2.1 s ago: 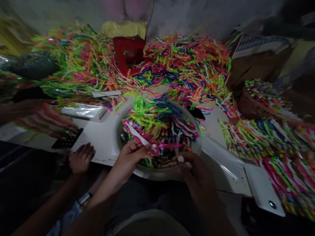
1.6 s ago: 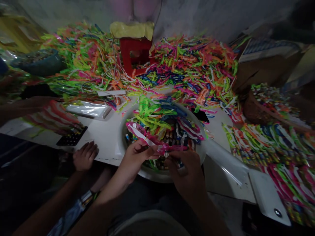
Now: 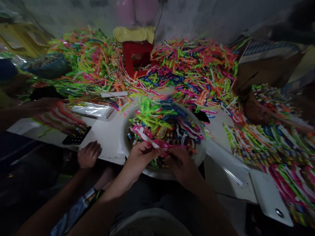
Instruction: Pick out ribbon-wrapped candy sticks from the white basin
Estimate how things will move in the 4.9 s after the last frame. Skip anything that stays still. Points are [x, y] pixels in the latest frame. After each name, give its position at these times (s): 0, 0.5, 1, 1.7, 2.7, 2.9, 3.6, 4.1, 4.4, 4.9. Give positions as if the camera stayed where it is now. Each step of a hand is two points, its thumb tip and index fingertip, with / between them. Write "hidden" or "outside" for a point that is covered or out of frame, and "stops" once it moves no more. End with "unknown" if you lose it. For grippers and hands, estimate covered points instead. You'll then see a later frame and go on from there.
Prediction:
pink and white ribbon candy stick: [151, 141] [106, 132] [109, 133] [96, 125] hidden hidden hidden hidden hidden hidden
yellow-green and white ribbon candy stick: hidden hidden hidden [158, 141] [165, 144] [164, 158] [144, 152] [146, 137] stops
left hand: [159, 150]/[156, 145] [119, 138]/[119, 130] [111, 138]/[105, 128] [148, 150]/[152, 148] [151, 170]/[158, 157] [147, 159]/[151, 150] [149, 152]/[145, 138] [154, 142]/[155, 132] stops
right hand: [166, 157]/[165, 154] [172, 151]/[170, 146] [164, 158]/[162, 151] [160, 155]/[156, 153] [166, 146]/[168, 149] [171, 152]/[168, 150] [159, 158]/[164, 167] [172, 157]/[170, 153] [164, 156]/[167, 156] [163, 155]/[164, 152]

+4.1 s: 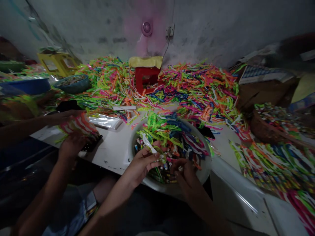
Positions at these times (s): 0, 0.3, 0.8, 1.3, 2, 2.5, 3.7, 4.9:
yellow-green and white ribbon candy stick: [152, 149] [150, 148] [151, 148] [152, 150] [114, 140] [120, 142] hidden hidden
green and white ribbon candy stick: hidden hidden hidden hidden hidden hidden [165, 149] [154, 152]
left hand: [160, 154]/[161, 144] [160, 154]/[160, 144] [160, 154]/[160, 143] [160, 154]/[161, 148] [122, 142]/[119, 133] [147, 160]/[156, 158] [165, 155]/[161, 142] [157, 149]/[153, 151]
right hand: [177, 171]/[175, 166] [169, 169]/[172, 169] [168, 167]/[169, 165] [166, 166]/[166, 164] [166, 167]/[163, 164] [164, 167]/[161, 166] [178, 168]/[178, 163] [171, 167]/[168, 167]

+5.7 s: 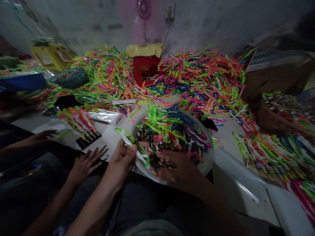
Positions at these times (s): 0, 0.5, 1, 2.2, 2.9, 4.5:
green and white ribbon candy stick: [134, 148] [121, 138] [119, 143] stops
pink and white ribbon candy stick: hidden hidden [182, 153] [178, 156] [159, 147] [118, 134]
left hand: [102, 156]/[102, 150] [129, 135]/[129, 128] [137, 137]/[137, 143] [170, 169]/[176, 167] [158, 142]/[157, 138] [117, 133]/[116, 128]
right hand: [159, 170]/[158, 164] [167, 162]/[166, 158] [215, 161]/[211, 158] [186, 158]/[186, 150] [178, 163]/[176, 161] [161, 171]/[164, 168]

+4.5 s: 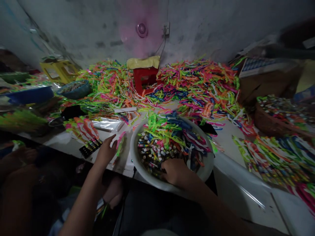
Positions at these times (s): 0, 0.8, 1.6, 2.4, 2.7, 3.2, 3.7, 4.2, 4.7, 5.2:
green and white ribbon candy stick: hidden [160, 157] [171, 171] [152, 152] [152, 152] [152, 152] [150, 153] [115, 139] hidden hidden
yellow-green and white ribbon candy stick: hidden hidden hidden [169, 143] [169, 143] [169, 143] [169, 143] [169, 143] [173, 142] [160, 152]
left hand: [119, 139]/[118, 135] [149, 142]/[149, 140] [167, 183]/[168, 185] [160, 155]/[157, 148] [161, 155]/[157, 148] [161, 156]/[157, 149] [162, 159]/[158, 158] [117, 142]/[114, 134] [172, 146]/[175, 142] [163, 152]/[162, 148]
right hand: [163, 176]/[165, 173] [187, 163]/[179, 161] [179, 164]/[179, 158] [171, 169]/[172, 165] [172, 168]/[170, 165] [172, 169]/[171, 167] [167, 167]/[169, 174] [162, 177]/[163, 172] [164, 177]/[164, 174] [181, 168]/[185, 167]

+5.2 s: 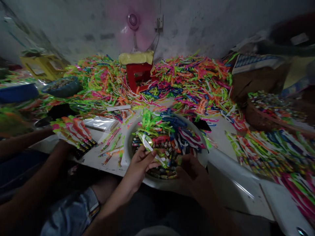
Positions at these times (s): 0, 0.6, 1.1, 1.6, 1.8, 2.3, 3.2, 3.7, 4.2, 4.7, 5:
yellow-green and white ribbon candy stick: [154, 151] [150, 150] [150, 153] [113, 133] [109, 134] [111, 146] hidden hidden hidden hidden hidden
left hand: [157, 152]/[156, 148] [154, 150]/[153, 145] [154, 154]/[154, 151] [117, 138]/[113, 129] [112, 134]/[111, 126] [149, 131]/[150, 130] [155, 148]/[150, 143] [156, 148]/[150, 143] [155, 148]/[149, 143] [155, 149]/[148, 144] [156, 152]/[151, 143]
right hand: [176, 167]/[179, 166] [169, 168]/[167, 165] [165, 168]/[165, 176] [157, 169]/[160, 170] [160, 175]/[160, 171] [165, 168]/[162, 168] [171, 169]/[172, 167] [166, 171]/[167, 171] [166, 171]/[167, 172] [164, 170]/[168, 171] [162, 171]/[162, 169]

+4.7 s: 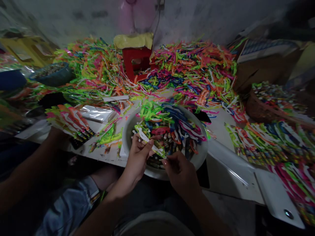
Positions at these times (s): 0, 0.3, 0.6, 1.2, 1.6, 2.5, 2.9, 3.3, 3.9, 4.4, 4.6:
yellow-green and white ribbon candy stick: [150, 143] [150, 143] [140, 143] hidden hidden hidden hidden hidden hidden hidden hidden
yellow-green and white ribbon candy stick: hidden hidden hidden hidden [137, 128] [147, 145] [147, 144] [148, 144] [149, 145] [151, 146] [152, 144]
left hand: [155, 140]/[148, 135] [156, 144]/[150, 134] [145, 141]/[140, 133] [132, 126]/[137, 117] [135, 128]/[142, 126] [158, 145]/[157, 143] [159, 146]/[156, 144] [158, 145]/[152, 147] [159, 146]/[156, 142] [162, 148]/[160, 145] [162, 150]/[159, 148]
right hand: [164, 161]/[168, 162] [162, 161]/[162, 160] [156, 163]/[156, 161] [159, 156]/[157, 152] [171, 166]/[174, 166] [172, 160]/[171, 155] [168, 161]/[169, 157] [169, 162]/[170, 158] [170, 162]/[172, 159] [167, 161]/[168, 158] [166, 162]/[165, 165]

